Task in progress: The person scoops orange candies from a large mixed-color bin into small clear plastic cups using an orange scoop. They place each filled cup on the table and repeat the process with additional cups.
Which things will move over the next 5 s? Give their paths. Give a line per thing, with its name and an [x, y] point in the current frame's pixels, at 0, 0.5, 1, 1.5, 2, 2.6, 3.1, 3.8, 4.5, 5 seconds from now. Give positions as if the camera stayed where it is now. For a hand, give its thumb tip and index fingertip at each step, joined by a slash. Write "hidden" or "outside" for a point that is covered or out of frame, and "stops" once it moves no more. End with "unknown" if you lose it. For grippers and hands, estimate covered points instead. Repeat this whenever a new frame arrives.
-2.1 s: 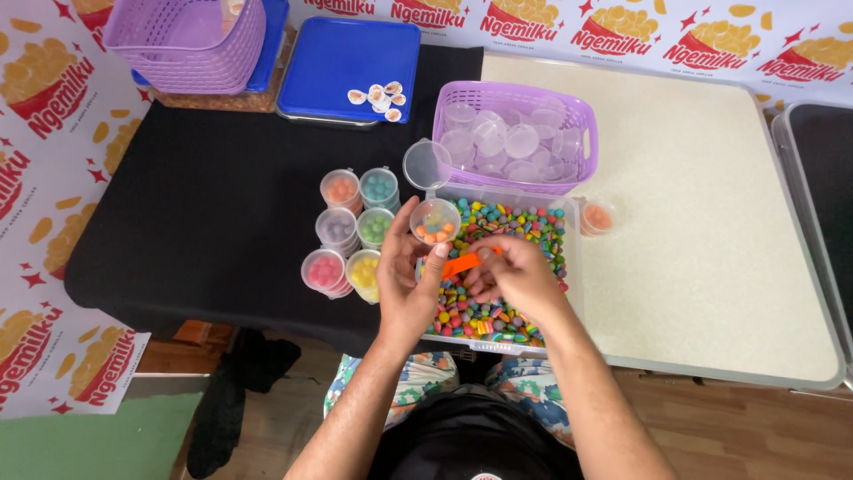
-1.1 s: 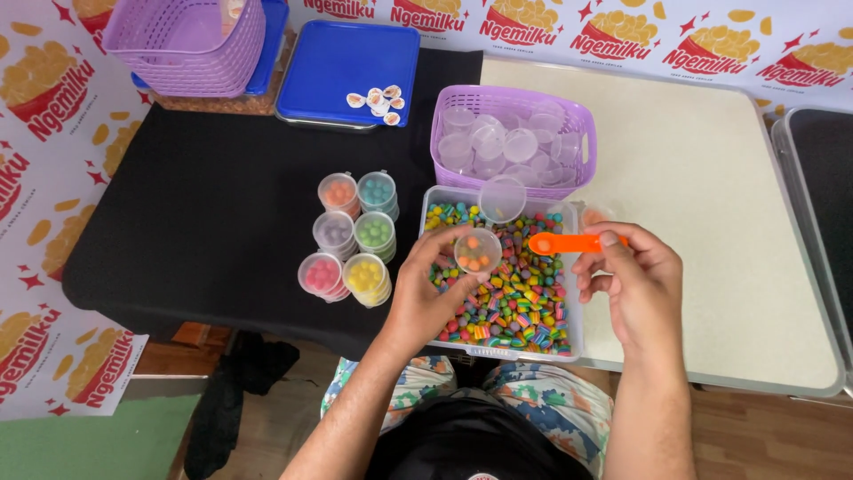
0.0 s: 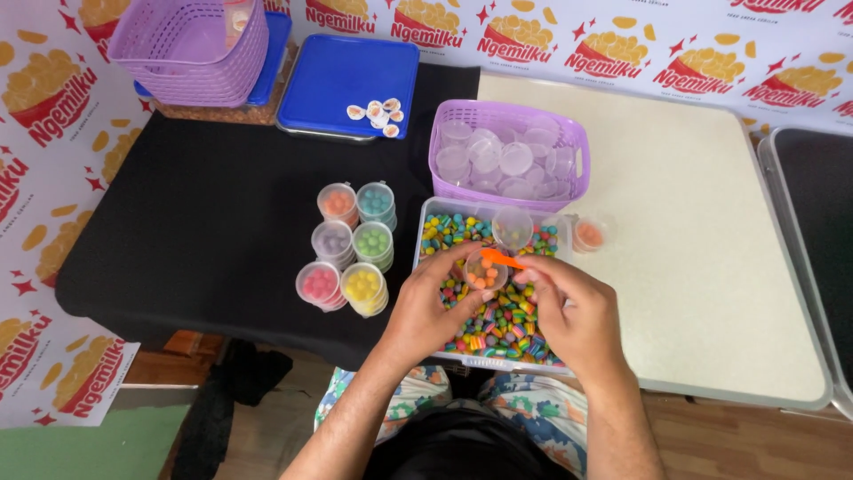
orange plastic scoop: [512, 263] [570, 262] [538, 241] [501, 235] [501, 247] [542, 331] [505, 326] [518, 355] [499, 337] [507, 358]
clear lidded cup of orange candies: [485, 271] [455, 249] [433, 237] [442, 229] [435, 231] [434, 237] [432, 243] [437, 243] stops
left hand: [492, 297]/[480, 244] [467, 272]/[437, 223] [450, 254]/[418, 217] [458, 248]/[427, 212] [453, 250]/[417, 210] [449, 256]/[420, 220] [447, 263]/[418, 223] [450, 262]/[423, 224] stops
right hand: [536, 270]/[515, 258] [585, 266]/[584, 258] [554, 242]/[537, 233] [513, 233]/[497, 235] [511, 241]/[493, 246] [558, 333]/[542, 330] [519, 323]/[503, 323] [533, 355]/[518, 359] [522, 338]/[502, 340] [515, 366]/[507, 361]

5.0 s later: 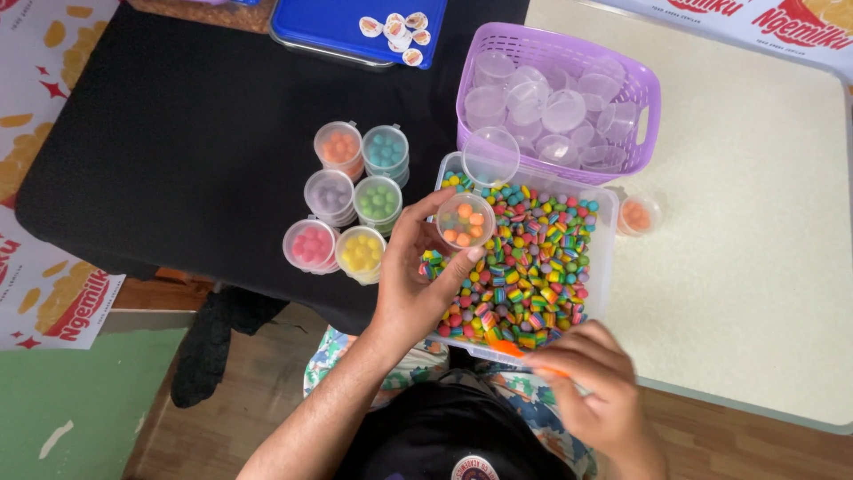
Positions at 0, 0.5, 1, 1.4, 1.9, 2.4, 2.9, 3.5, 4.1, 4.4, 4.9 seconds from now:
orange plastic scoop: [525, 357] [509, 332] [479, 315] [476, 305] [487, 297] [587, 282] [558, 272] [583, 290] [488, 315] [484, 311] [474, 315]
clear lidded cup of orange candies: [465, 221] [461, 219] [465, 222] [467, 223] [466, 221] [514, 252] [519, 259] [507, 236] [493, 222] stops
left hand: [477, 248]/[451, 194] [474, 247]/[446, 192] [477, 248]/[448, 194] [481, 250]/[454, 195] [476, 248]/[448, 187] [513, 279]/[514, 227] [522, 285]/[521, 229] [513, 262]/[507, 211] [500, 251]/[484, 197] [500, 253]/[487, 221] [496, 255]/[483, 198]
right hand: [534, 368]/[525, 361] [522, 341]/[510, 330] [484, 316]/[475, 307] [484, 302]/[470, 300] [496, 291]/[482, 288] [611, 285]/[600, 278] [569, 290]/[561, 276] [615, 303]/[596, 291] [501, 310]/[491, 314] [494, 310]/[486, 315] [488, 315]/[477, 323]

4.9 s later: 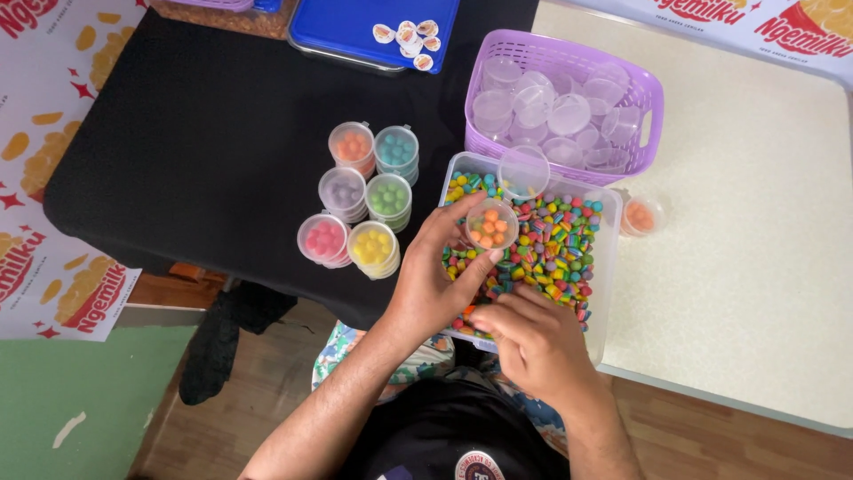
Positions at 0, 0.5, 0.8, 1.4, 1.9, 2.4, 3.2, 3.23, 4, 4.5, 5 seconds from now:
orange plastic scoop: [473, 313] [491, 301] [477, 311] [481, 307] [492, 297] [497, 302] [489, 307] [481, 311] [495, 304] [573, 288] [566, 268]
clear lidded cup of orange candies: [492, 225] [491, 224] [490, 223] [490, 224] [488, 225] [493, 228] [493, 227] [493, 227] [491, 228] [512, 244] [529, 265]
left hand: [496, 254]/[483, 199] [495, 250]/[481, 193] [496, 250]/[471, 244] [495, 251]/[468, 247] [495, 252]/[479, 191] [498, 257]/[486, 222] [498, 255]/[475, 247] [498, 255]/[474, 249] [498, 255]/[482, 194] [513, 277]/[505, 216] [523, 293]/[523, 233]
right hand: [487, 313]/[477, 321] [497, 289]/[487, 312] [489, 307]/[477, 315] [485, 302]/[478, 308] [505, 275]/[487, 293] [504, 291]/[499, 305] [497, 300]/[491, 307] [493, 302]/[488, 309] [506, 278]/[486, 294] [614, 278]/[590, 284] [581, 287]/[571, 272]

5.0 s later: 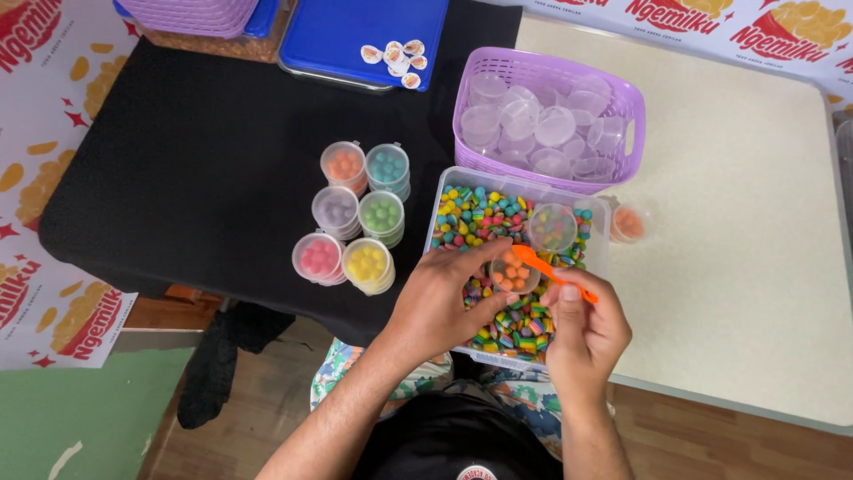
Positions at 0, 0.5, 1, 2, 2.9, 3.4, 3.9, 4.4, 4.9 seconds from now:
orange plastic scoop: [550, 272] [562, 284] [469, 306] [484, 289] [546, 287] [564, 285] [539, 286] [546, 284] [535, 284]
clear lidded cup of orange candies: [514, 271] [503, 260] [458, 220] [461, 222] [490, 248] [513, 273] stops
left hand: [511, 298]/[508, 240] [510, 286]/[508, 238] [469, 244]/[439, 190] [472, 248]/[444, 194] [495, 273]/[491, 224] [511, 298]/[515, 241] [511, 295]/[511, 242] [512, 297]/[517, 247] [510, 297]/[515, 248]
right hand: [566, 290]/[556, 276] [579, 301]/[570, 286] [487, 307]/[463, 296] [500, 278]/[478, 279] [579, 283]/[560, 277] [594, 295]/[574, 282] [561, 302]/[544, 286] [567, 310]/[554, 290] [557, 302]/[541, 285]

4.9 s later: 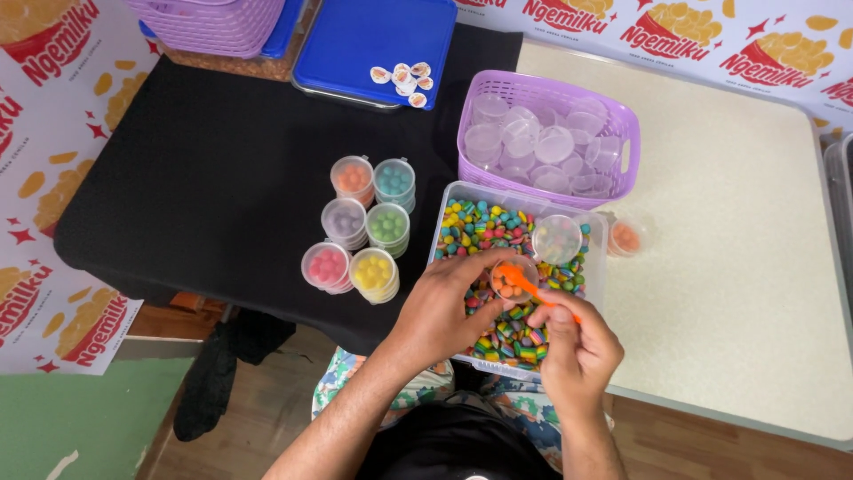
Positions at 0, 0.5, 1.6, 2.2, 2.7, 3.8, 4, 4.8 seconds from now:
orange plastic scoop: [534, 291] [588, 307] [604, 324] stops
clear lidded cup of orange candies: [514, 279] [506, 271] [528, 301] [541, 316] [540, 325] [539, 336] [542, 332] [546, 336]
left hand: [511, 303]/[515, 256] [504, 294]/[505, 249] [532, 327]/[517, 238] [533, 329]/[529, 288] [528, 335]/[521, 309] [532, 344]/[539, 317] [534, 345]/[535, 304] [537, 344]/[533, 315]
right hand: [556, 308]/[540, 292] [616, 325]/[602, 310] [529, 318]/[562, 269] [540, 318]/[550, 290] [536, 333]/[557, 305] [547, 339]/[560, 320] [549, 340]/[566, 320] [552, 340]/[569, 326]

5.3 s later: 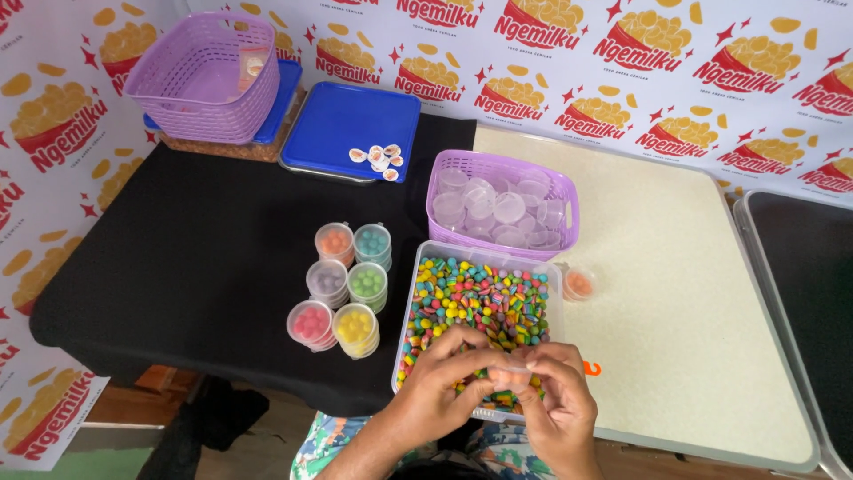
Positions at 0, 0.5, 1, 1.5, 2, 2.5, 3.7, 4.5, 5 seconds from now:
clear lidded cup of orange candies: [509, 373] [519, 360] [595, 286] [580, 276] stops
empty clear lidded cup: hidden hidden hidden hidden hidden hidden [545, 227] [525, 284] [420, 298]
left hand: [500, 377]/[515, 360] [502, 381]/[505, 339] [464, 356]/[466, 330] [470, 353]/[472, 332] [475, 353]/[477, 333] [475, 355]/[476, 338] [475, 355]/[478, 339] [492, 355]/[473, 304] [435, 324]/[402, 271]
right hand: [518, 380]/[528, 364] [524, 377]/[531, 367] [590, 297]/[601, 294] [564, 296]/[583, 276] [596, 255]/[596, 248] [546, 238]/[536, 243] [558, 249]/[530, 225] [531, 305]/[526, 288] [568, 349]/[574, 325]

